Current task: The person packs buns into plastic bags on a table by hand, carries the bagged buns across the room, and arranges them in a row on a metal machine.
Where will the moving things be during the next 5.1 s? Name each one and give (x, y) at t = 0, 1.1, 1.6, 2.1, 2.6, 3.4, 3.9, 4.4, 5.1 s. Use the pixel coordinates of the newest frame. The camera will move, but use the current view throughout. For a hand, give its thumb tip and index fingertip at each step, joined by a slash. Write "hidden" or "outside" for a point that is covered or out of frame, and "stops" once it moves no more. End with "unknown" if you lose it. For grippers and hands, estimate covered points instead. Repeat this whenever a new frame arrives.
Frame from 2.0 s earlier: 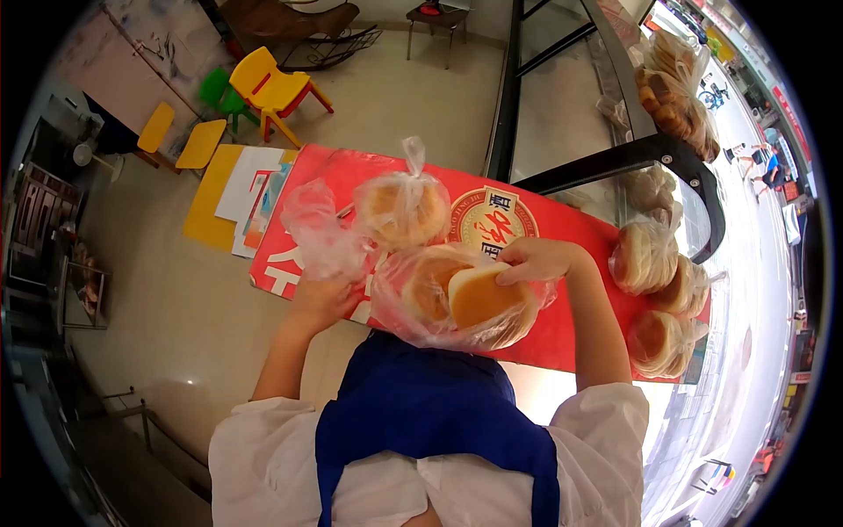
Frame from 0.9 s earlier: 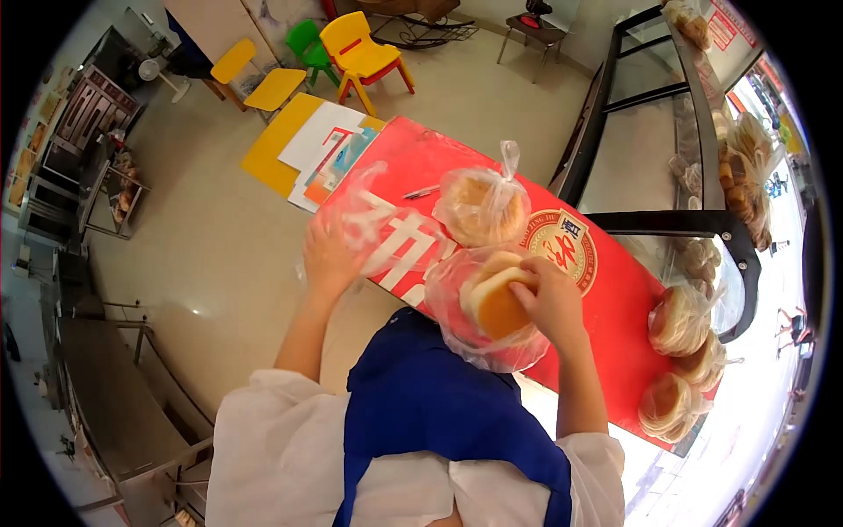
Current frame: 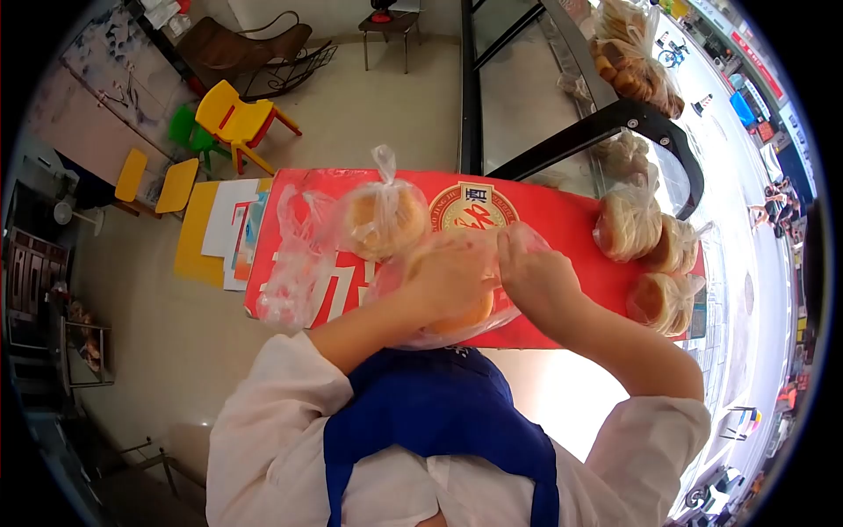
clear bag of round flat buns: (450, 290) (477, 310) (470, 305) (460, 312) (456, 300) (482, 307) (448, 303) (438, 284) (447, 282)
round flat golden bun: (458, 310) (487, 310) (477, 301) hidden hidden hidden hidden hidden hidden
left hand: (486, 288)/(482, 268) (425, 331)/(428, 311) (463, 285)/(444, 225) (490, 291)/(493, 257) (493, 234)/(496, 260) (451, 299)/(442, 301) (436, 273)/(456, 295) (470, 317)/(476, 298) (471, 315)/(474, 306)
right hand: (526, 265)/(516, 243) (522, 289)/(514, 263) (500, 292)/(512, 252) (479, 256)/(471, 220) (489, 303)/(492, 302) (508, 279)/(518, 280) (535, 282)/(545, 298) (464, 320)/(476, 320) (483, 296)/(482, 287)

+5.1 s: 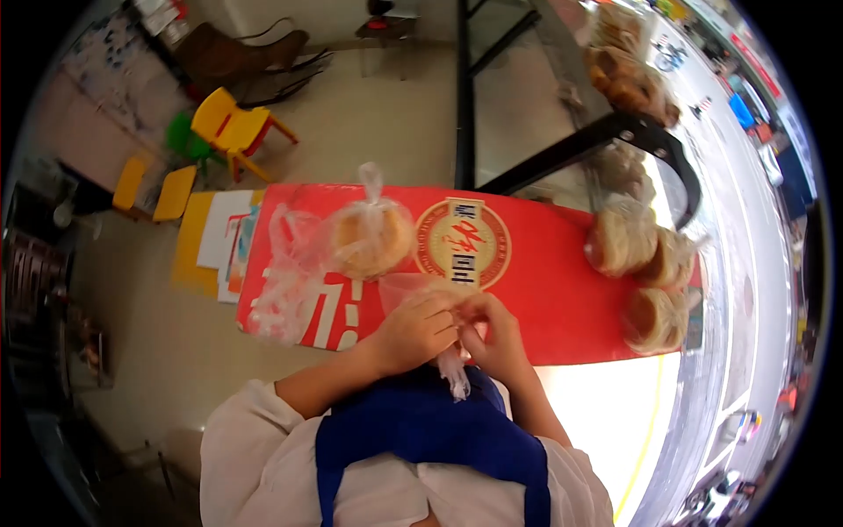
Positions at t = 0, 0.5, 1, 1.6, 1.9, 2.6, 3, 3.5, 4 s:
clear bag of round flat buns: (428, 306) (473, 293) (441, 309) (428, 330) hidden hidden hidden hidden hidden
left hand: (452, 338)/(455, 330) (459, 331)/(470, 322) (377, 318)/(375, 295) (457, 338)/(474, 309) (468, 485)/(497, 486) outside outside outside outside
right hand: (464, 320)/(463, 312) (478, 329)/(480, 318) (462, 313)/(478, 284) (514, 384)/(520, 375) (428, 490)/(438, 487) outside outside outside outside

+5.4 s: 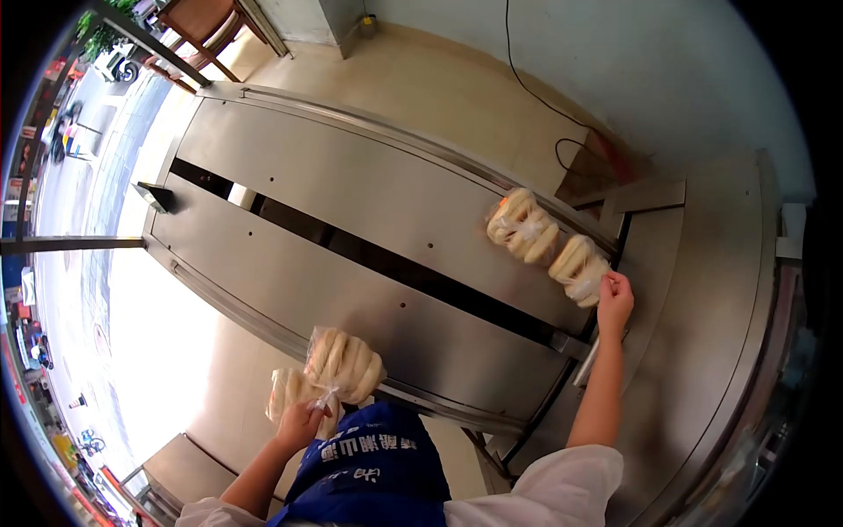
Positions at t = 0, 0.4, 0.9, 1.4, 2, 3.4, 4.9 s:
tied bag of stacked pale buns: (295, 398) (298, 402) (267, 460) outside outside outside outside
tied bag of stacked pale buns: (345, 365) (351, 375) (297, 422) outside outside outside outside
tied bag of stacked pale buns: (581, 270) (555, 288) (535, 318) (291, 450) outside outside outside
tied bag of stacked pale buns: (523, 227) (520, 219) (517, 244) (221, 424) outside outside (165, 525)
left hand: (322, 409)/(326, 415) (319, 420)/(324, 426) (276, 471)/(285, 473) outside outside outside outside
right hand: (605, 278)/(610, 273) (507, 242)/(512, 226) (537, 277)/(538, 275) (219, 477)/(225, 472) outside outside outside

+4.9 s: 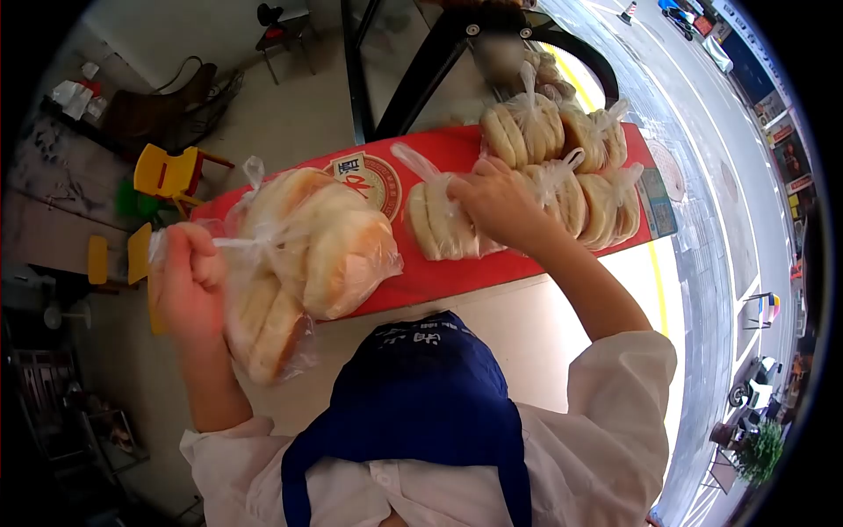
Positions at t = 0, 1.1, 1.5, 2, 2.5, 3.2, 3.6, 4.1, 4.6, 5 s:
empty clear plastic bag: (219, 267) (219, 267) (219, 267) (219, 267) (219, 267) (219, 267) (219, 267) (213, 293) (263, 403) (191, 385)
tied bag of stacked pale buns: (267, 323) (336, 151) (338, 111) (364, 173) (358, 167) (345, 164) (343, 164) (350, 157) stops
tied bag of stacked pale buns: (327, 241) (427, 126) (431, 143) stops
left hand: (167, 229)/(198, 253) (367, 91)/(359, 83) (308, 163)/(296, 153) (357, 161)/(360, 158) (327, 175)/(295, 151) (318, 182)/(297, 146) (214, 322)/(173, 312) (226, 339)/(205, 326) (233, 427)/(237, 410) (177, 390)/(163, 376)
right hand: (467, 204)/(460, 196) (436, 73)/(447, 81) (455, 93)/(448, 103) (452, 125)/(456, 136) (464, 102)/(473, 91) (337, 163)/(322, 134) (330, 166)/(323, 128) (331, 120)/(325, 85) (269, 390)/(255, 380) (166, 386)/(160, 374)

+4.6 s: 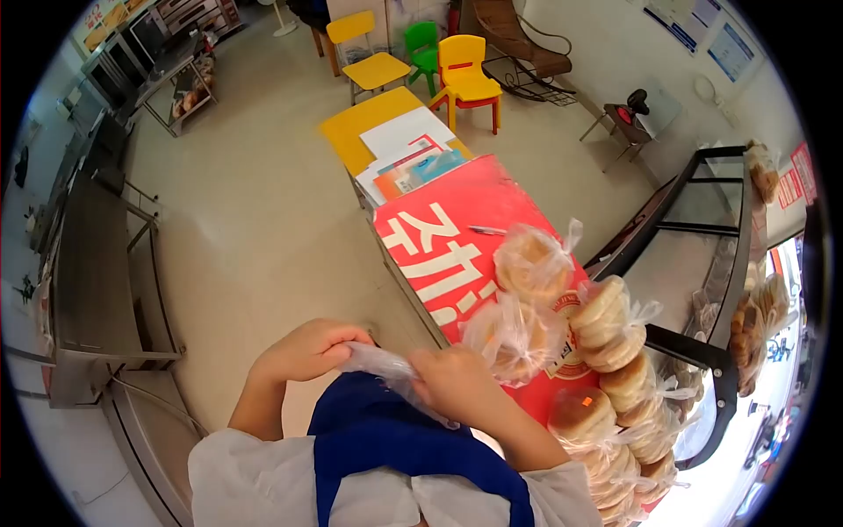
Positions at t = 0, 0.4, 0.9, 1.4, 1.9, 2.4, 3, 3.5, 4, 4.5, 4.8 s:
empty clear plastic bag: (389, 372) (340, 250) (525, 161) hidden hidden hidden hidden hidden hidden hidden hidden
left hand: (345, 355)/(367, 349) (330, 241)/(333, 210) (375, 213)/(386, 194) (396, 214)/(399, 203) (392, 216)/(393, 209) (281, 201)/(282, 188) (182, 227)/(184, 226) (163, 207)/(168, 210) (172, 120)/(176, 123) (201, 66)/(203, 70) (217, 53)/(219, 56)
right hand: (420, 385)/(418, 362) (319, 214)/(328, 199) (516, 126)/(526, 122) (492, 238)/(489, 245) (525, 171)/(525, 173) (336, 40)/(335, 42) (280, 187)/(279, 194) (237, 116)/(241, 118) (224, 102)/(230, 103) (252, 89)/(252, 92) (234, 22)/(237, 22)

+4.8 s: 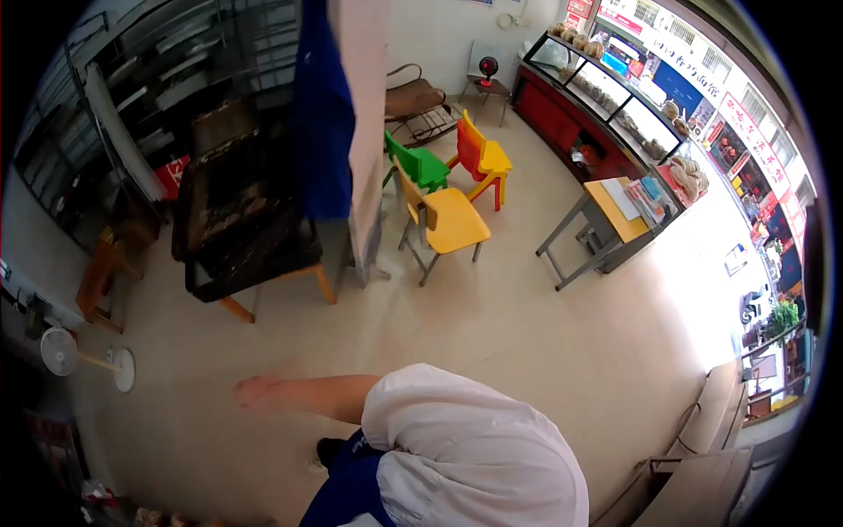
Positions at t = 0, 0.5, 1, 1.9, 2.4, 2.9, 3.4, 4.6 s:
bag of golden bread rolls: hidden hidden (177, 517) (177, 517) (175, 515) (173, 511) (164, 509) (166, 486)
bag of golden bread rolls: hidden hidden (133, 505) (133, 505) (133, 505) (135, 500) (126, 501) (168, 514)
left hand: (289, 485)/(294, 480) (151, 466)/(147, 459) (167, 507)/(175, 511) (163, 525)/outside outside outside outside (149, 499)/(150, 498)
right hand: (246, 408)/(243, 401) (328, 385)/(329, 383) (132, 363)/(136, 359) (125, 495)/(126, 494) (132, 514)/(132, 514) (127, 518)/(129, 518) (136, 519)/(138, 520) outside

